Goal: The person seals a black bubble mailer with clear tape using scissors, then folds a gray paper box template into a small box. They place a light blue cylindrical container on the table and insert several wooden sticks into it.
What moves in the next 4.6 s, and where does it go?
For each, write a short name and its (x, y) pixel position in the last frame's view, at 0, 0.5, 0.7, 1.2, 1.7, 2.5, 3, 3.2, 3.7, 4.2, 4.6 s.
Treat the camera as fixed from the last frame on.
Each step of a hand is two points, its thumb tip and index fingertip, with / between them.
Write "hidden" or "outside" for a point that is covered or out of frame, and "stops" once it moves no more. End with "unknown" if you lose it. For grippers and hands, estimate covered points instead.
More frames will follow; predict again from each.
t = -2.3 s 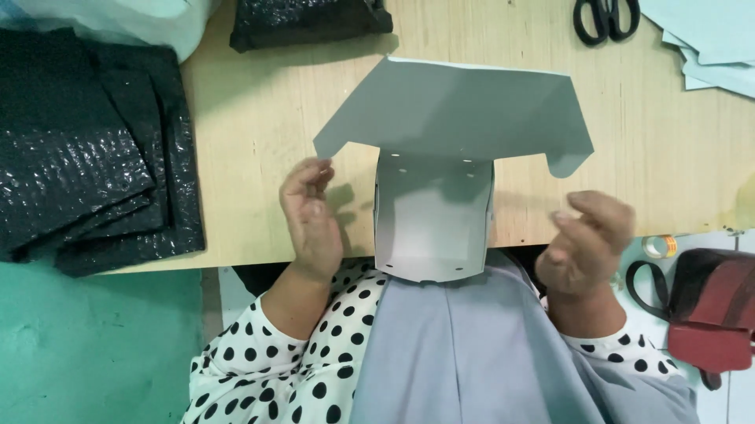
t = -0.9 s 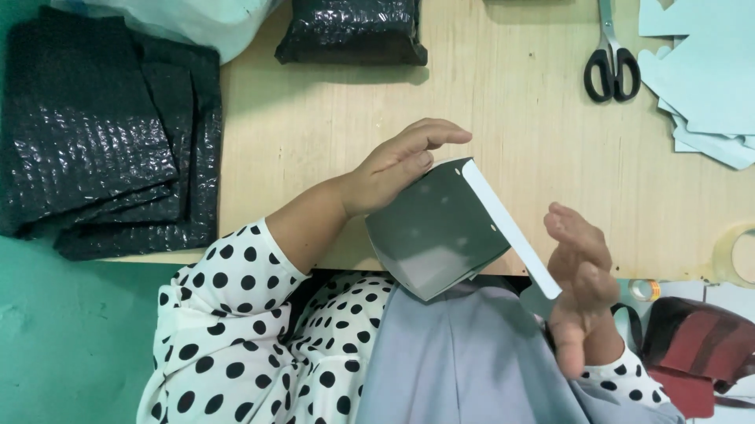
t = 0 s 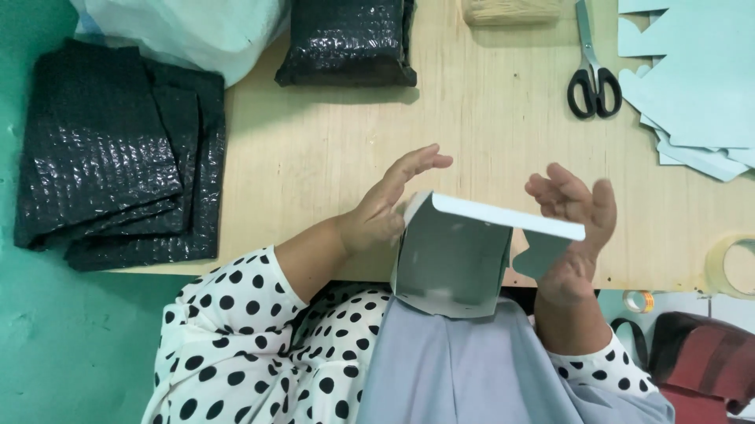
gray paper box: (455, 247) (457, 233) (443, 235) (411, 80) outside outside outside stops
left hand: (400, 223)/(435, 149) (414, 242)/(416, 162) (362, 220)/(375, 154) (297, 36)/outside outside (309, 49)/outside (386, 190)/(372, 126) (429, 233)/(434, 183) (561, 256)/(581, 223) outside outside
right hand: (589, 301)/(606, 184) (559, 285)/(557, 184) (477, 324)/(504, 219) (436, 197)/(480, 68) (378, 59)/outside (361, 67)/outside (430, 121)/(457, 75) (477, 185)/(493, 147) (707, 327)/(734, 310) outside outside

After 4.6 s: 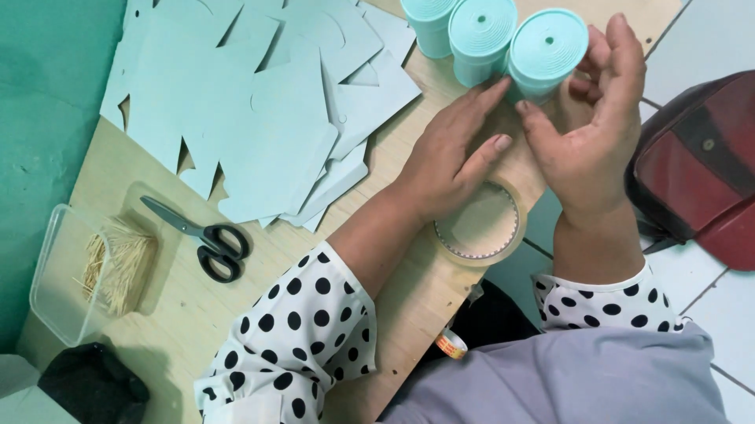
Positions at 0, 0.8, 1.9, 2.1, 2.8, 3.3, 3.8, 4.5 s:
light blue cylindrical container: (541, 68) (435, 154) (252, 420) (196, 405) outside outside outside outside
light blue round lid: (549, 44) (436, 146) (250, 411) (193, 393) (201, 418) outside outside (278, 282)
left hand: (505, 139)/(506, 82) (395, 205)/(407, 166) outside/(237, 414) (211, 419)/(190, 399) outside/(195, 401) outside/(219, 402) outside/(225, 399) outside/(210, 391)
right hand: (523, 100)/(618, 31) (458, 182)/(453, 132) outside/(238, 417) outside/(172, 404) outside outside outside (263, 331)/(241, 294)

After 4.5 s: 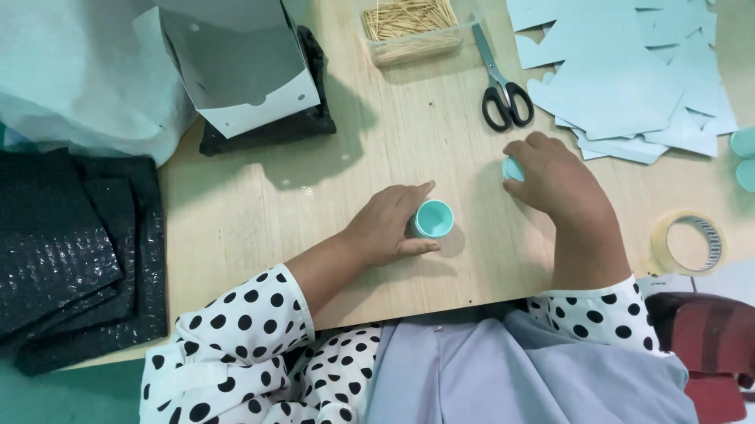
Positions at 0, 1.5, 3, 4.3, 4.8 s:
light blue round lid: (514, 170) (534, 200) stops
clear plastic tub of wooden sticks: (415, 26) (414, 132) (421, 155) stops
left hand: (442, 244)/(433, 184) (362, 170)/(350, 137) (405, 140)/(405, 136) (434, 123)/(435, 105) (439, 124)/(441, 123)
right hand: (509, 187)/(511, 152) (477, 163)/(494, 125) (425, 147)/(440, 143) (451, 128)/(450, 129) (442, 136)/(440, 142)

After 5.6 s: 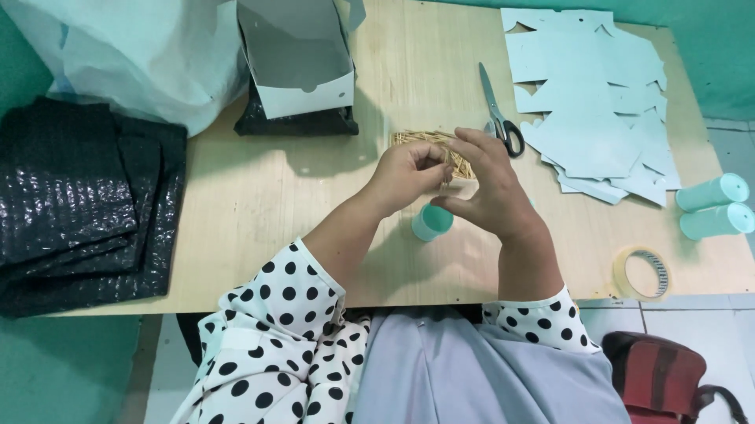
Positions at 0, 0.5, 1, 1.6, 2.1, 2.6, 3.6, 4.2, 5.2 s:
small bunch of wooden sticks: (447, 172) (449, 215) hidden hidden hidden hidden hidden hidden hidden
small bunch of wooden sticks: hidden hidden hidden hidden hidden (439, 126) (447, 133) (444, 172) (448, 207)
left hand: (451, 167)/(449, 167) (449, 217)/(454, 211) (429, 209)/(433, 201) (413, 143)/(427, 129) (415, 142)/(432, 139) (426, 120)/(426, 108) (446, 128)/(446, 126) (443, 166)/(446, 165) (450, 212)/(453, 205)
right hand: (433, 194)/(449, 141) (452, 212)/(453, 201) (446, 205)/(449, 204) (432, 158)/(437, 152) (432, 159)/(445, 154) (450, 148)/(450, 144) (441, 151)/(448, 138) (435, 196)/(442, 133) (452, 201)/(454, 199)

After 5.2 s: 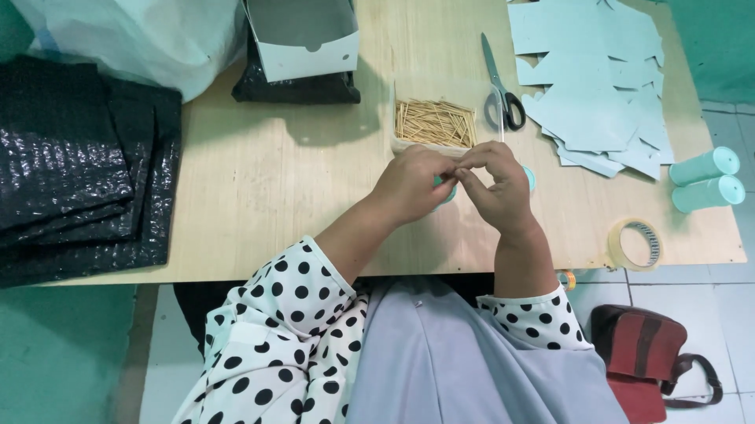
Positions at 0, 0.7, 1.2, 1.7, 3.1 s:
small bunch of wooden sticks: hidden hidden hidden (439, 111) (442, 91)
left hand: (454, 181)/(457, 174) (434, 104)/(446, 101) (425, 107)/(433, 108) (424, 100)/(435, 94) (448, 103)/(448, 104)
right hand: (457, 169)/(460, 167) (446, 124)/(445, 121) (435, 133)/(443, 129) (446, 125)/(450, 126) (441, 138)/(471, 64)

